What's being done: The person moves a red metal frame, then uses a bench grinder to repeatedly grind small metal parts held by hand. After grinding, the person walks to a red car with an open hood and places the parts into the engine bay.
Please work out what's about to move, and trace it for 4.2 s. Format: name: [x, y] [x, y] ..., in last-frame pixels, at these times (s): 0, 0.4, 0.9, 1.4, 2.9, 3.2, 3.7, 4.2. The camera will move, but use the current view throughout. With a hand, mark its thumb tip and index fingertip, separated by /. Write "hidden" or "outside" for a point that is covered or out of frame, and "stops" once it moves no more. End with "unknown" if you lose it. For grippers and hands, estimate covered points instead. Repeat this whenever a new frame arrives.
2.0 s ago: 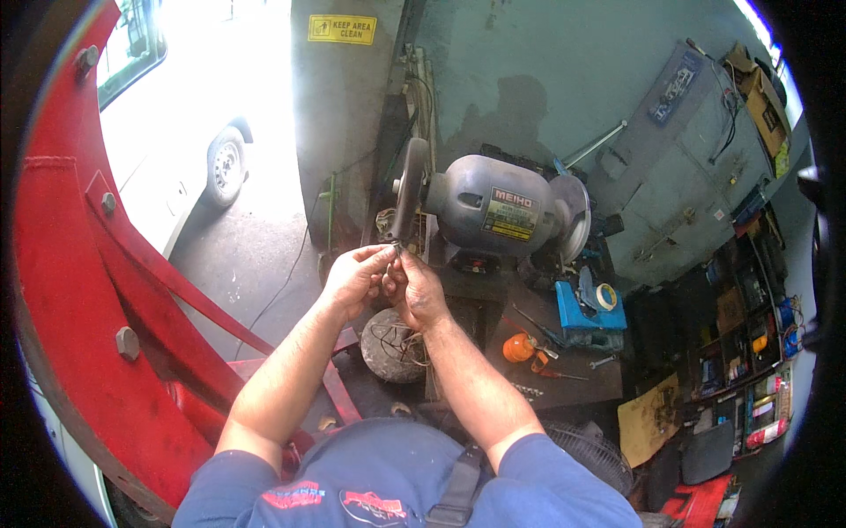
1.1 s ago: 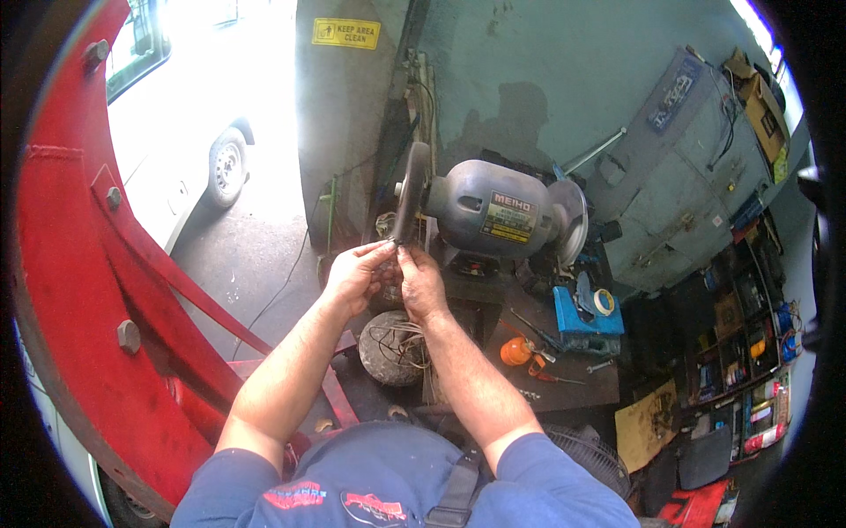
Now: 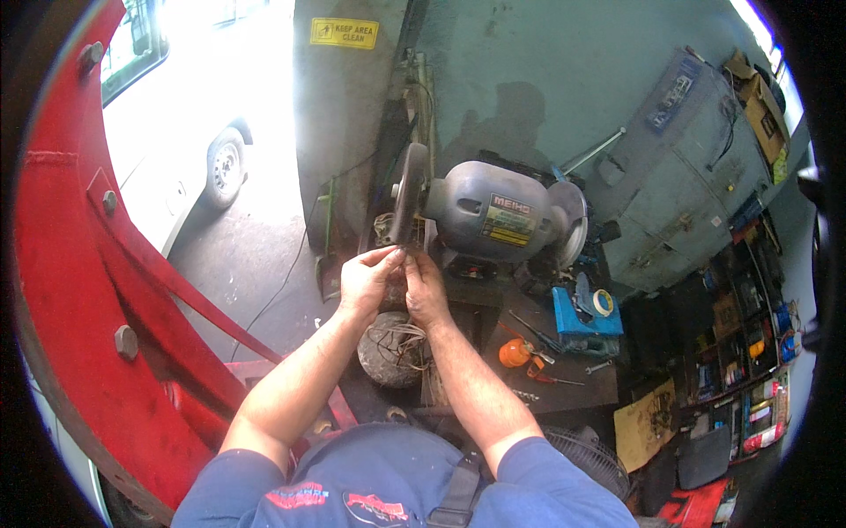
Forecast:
small metal bolt: [403, 249] [408, 250] [530, 365] hidden hidden hidden hidden hidden
left hand: [399, 251]/[398, 249] [403, 256]/[404, 255] [360, 316]/[363, 311] [375, 344]/[382, 344] [383, 241]/[384, 247] [381, 243]/[384, 248] [385, 249]/[391, 255] [386, 247]/[390, 256]
right hand: [405, 256]/[398, 251] [409, 263]/[407, 260] [528, 372]/[533, 370] [505, 401]/[508, 396] [389, 250]/[378, 261] [395, 249]/[385, 259] [403, 253]/[394, 266] [399, 250]/[393, 262]

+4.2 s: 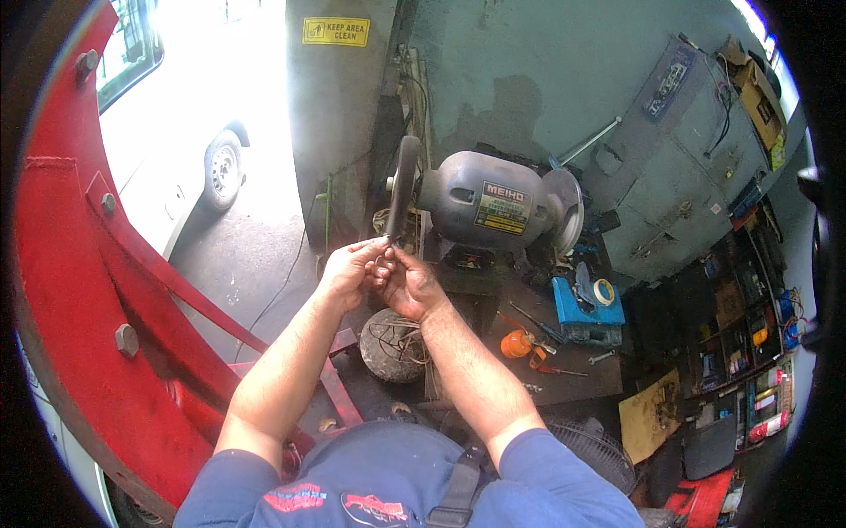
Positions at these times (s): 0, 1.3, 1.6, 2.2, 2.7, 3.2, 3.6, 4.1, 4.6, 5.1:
small metal bolt: [391, 242] [393, 243] [402, 244] [403, 244] [422, 276] [403, 251] [403, 254] [507, 389] [504, 396] hidden
left hand: [382, 241]/[387, 249] [387, 241]/[391, 244] [399, 245]/[400, 245] [398, 247]/[397, 247] [419, 285]/[421, 273] [402, 256]/[406, 252] [398, 262]/[401, 256] [372, 348]/[377, 349] [401, 383]/[411, 382] [417, 325]/[418, 322]
right hand: [396, 243]/[390, 255] [397, 242]/[396, 257] [413, 243]/[407, 260] [410, 243]/[404, 259] [434, 274]/[415, 281] [415, 252]/[406, 257] [415, 259]/[404, 266] [510, 390]/[515, 389] [508, 396]/[512, 396] [440, 341]/[444, 325]

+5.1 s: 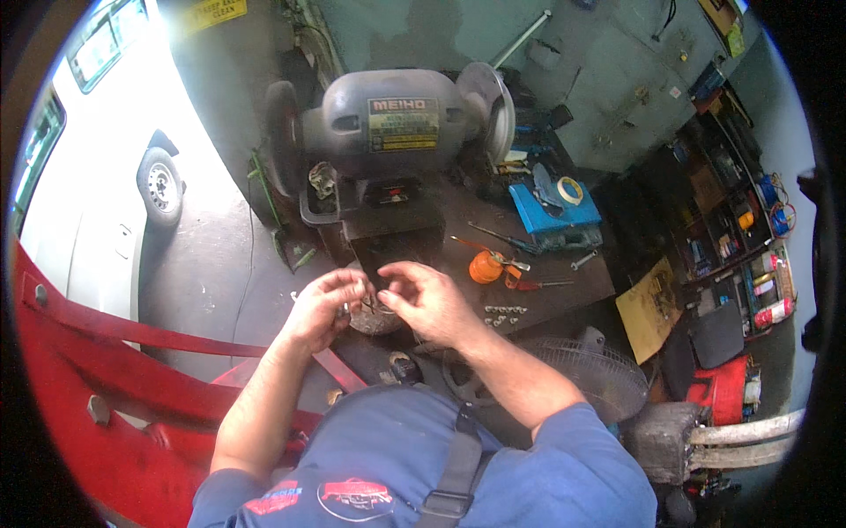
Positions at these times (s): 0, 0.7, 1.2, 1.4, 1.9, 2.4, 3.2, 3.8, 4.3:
small metal bolt: [369, 298] [296, 202] [299, 204] [298, 204] [298, 202] [303, 202] [307, 208] [314, 201] [316, 197]
left hand: [358, 285]/[361, 280] [290, 210]/[297, 207] [291, 206]/[301, 210] [293, 208]/[303, 211] [296, 209]/[303, 204] [295, 207]/[301, 204] [299, 210]/[309, 209] [308, 204]/[320, 208] [309, 204]/[319, 209]
right hand: [386, 297]/[387, 277] [302, 209]/[297, 214] [308, 206]/[303, 220] [307, 202]/[306, 220] [305, 202]/[303, 220] [302, 200]/[313, 216] [309, 206]/[323, 221] [322, 193]/[333, 215] [328, 192]/[328, 216]

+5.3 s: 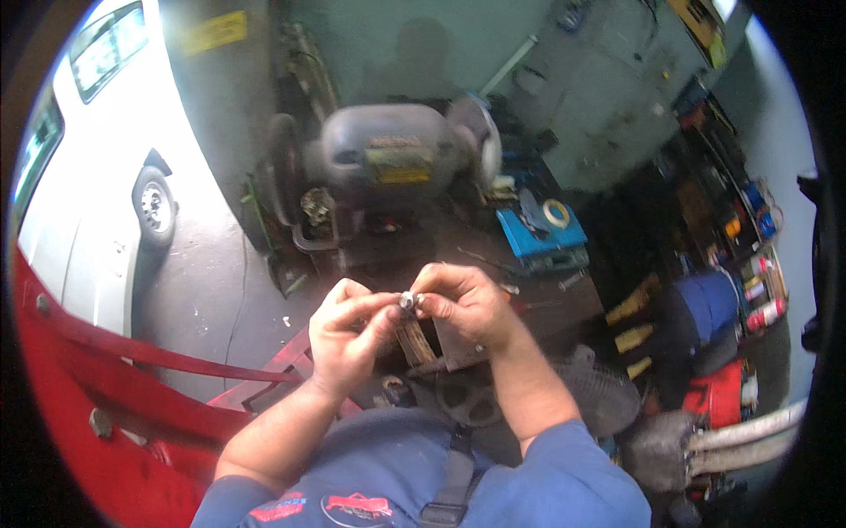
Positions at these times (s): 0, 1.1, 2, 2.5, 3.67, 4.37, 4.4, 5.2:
small metal bolt: hidden [403, 330] [294, 231] [297, 227] [300, 233] [301, 233] [301, 233] [307, 228]
left hand: [388, 313]/[387, 299] [394, 325]/[396, 329] [290, 239]/[296, 237] [288, 230]/[294, 232] [293, 241]/[300, 238] [294, 237]/[299, 237] [294, 237]/[299, 237] [302, 234]/[306, 231]
right hand: [424, 301]/[417, 299] [465, 327]/[468, 316] [302, 237]/[301, 243] [298, 232]/[289, 243] [305, 239]/[295, 249] [306, 234]/[294, 243] [307, 233]/[295, 243] [314, 231]/[311, 230]

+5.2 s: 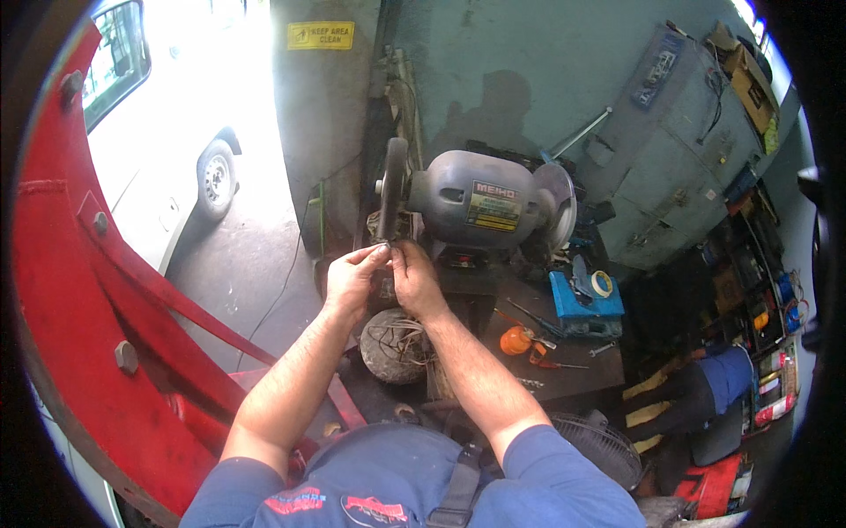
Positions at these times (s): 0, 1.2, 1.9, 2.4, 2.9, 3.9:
small metal bolt: [390, 244] [449, 301] [423, 292] [385, 241] [390, 239] [545, 388]
left hand: [386, 248]/[387, 247] [441, 315]/[441, 305] [418, 295]/[422, 295] [386, 243]/[386, 241] [385, 244]/[388, 242] [420, 363]/[422, 363]
right hand: [397, 249]/[392, 247] [451, 308]/[456, 302] [428, 302]/[430, 298] [394, 242]/[390, 238] [399, 243]/[395, 238] [548, 384]/[553, 383]

